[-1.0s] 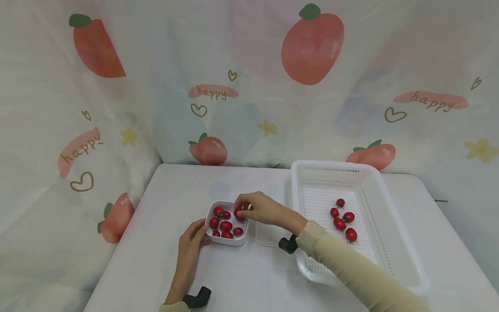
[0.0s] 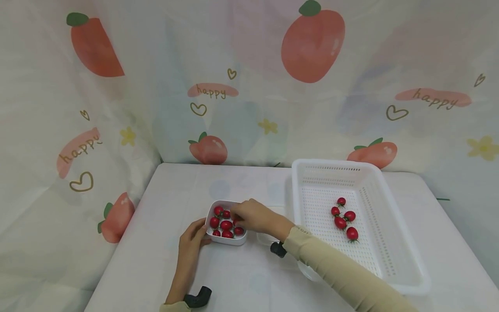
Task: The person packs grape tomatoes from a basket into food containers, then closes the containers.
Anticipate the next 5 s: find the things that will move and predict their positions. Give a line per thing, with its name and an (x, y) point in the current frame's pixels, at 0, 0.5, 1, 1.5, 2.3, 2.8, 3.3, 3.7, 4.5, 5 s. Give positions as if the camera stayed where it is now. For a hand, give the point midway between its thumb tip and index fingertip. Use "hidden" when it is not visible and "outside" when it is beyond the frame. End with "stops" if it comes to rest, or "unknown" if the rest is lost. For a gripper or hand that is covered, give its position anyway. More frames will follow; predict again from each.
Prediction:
right hand: (244, 223) (242, 224) (246, 219) (263, 211) (309, 204) (333, 202) (346, 203) (352, 208) (353, 216) (353, 214)

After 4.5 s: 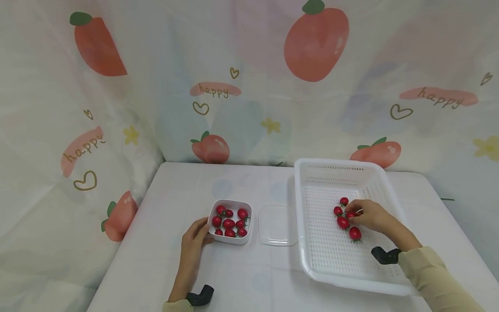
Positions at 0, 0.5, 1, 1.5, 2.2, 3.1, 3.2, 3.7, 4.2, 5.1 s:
red grape tomato: (351, 215) (352, 214) (348, 209) (330, 203) (296, 192) (255, 201) (252, 203) (240, 209) (233, 216) (234, 219)
right hand: (356, 216) (356, 214) (354, 209) (335, 202) (303, 193) (262, 202) (258, 204) (247, 210) (239, 217) (241, 219)

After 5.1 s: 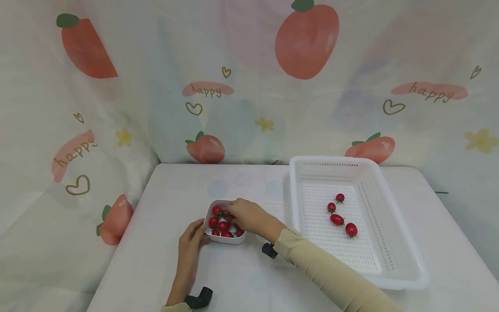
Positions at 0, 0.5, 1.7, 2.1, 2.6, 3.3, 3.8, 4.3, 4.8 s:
right hand: (237, 219) (236, 213) (276, 206) (302, 201) (332, 203) (344, 219) (341, 225) (340, 223) (339, 215)

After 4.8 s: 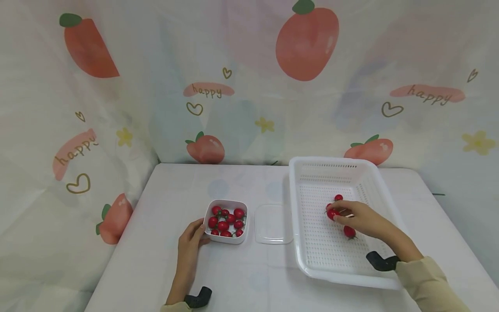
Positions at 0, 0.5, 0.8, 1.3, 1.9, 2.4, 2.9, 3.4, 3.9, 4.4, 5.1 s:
oblong red grape tomato: (333, 214) (325, 206) (319, 202) (299, 196) (267, 197) (244, 202) (232, 215) (230, 223) (229, 221) stops
right hand: (338, 216) (333, 206) (327, 201) (308, 196) (275, 196) (252, 202) (239, 216) (239, 225) (239, 228) (238, 227) (244, 221)

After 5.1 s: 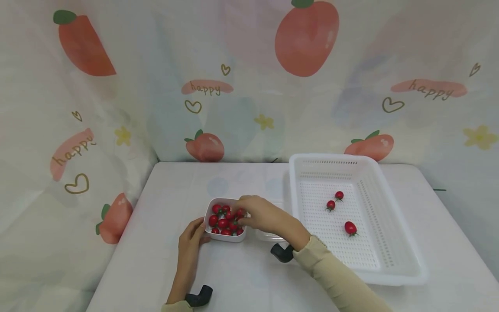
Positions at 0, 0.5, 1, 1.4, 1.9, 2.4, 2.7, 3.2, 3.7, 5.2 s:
small red grape tomato: (339, 195) (339, 195) (339, 195) (339, 195) (339, 195) (339, 195) (339, 195) (338, 195) (334, 190) (297, 178)
right hand: (244, 219) (268, 202) (296, 193) (317, 189) (340, 182) (347, 185) (346, 189) (343, 191) (338, 187) (302, 178)

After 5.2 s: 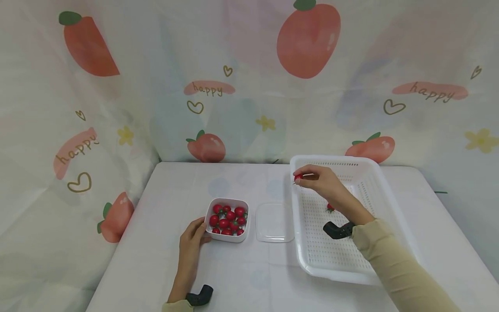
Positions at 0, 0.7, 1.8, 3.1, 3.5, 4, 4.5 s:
small red grape tomato: (298, 179) (269, 179) (234, 199) (228, 211) (229, 213) hidden hidden
right hand: (303, 179) (274, 181) (240, 197) (237, 215) (239, 214) (242, 212) (253, 210)

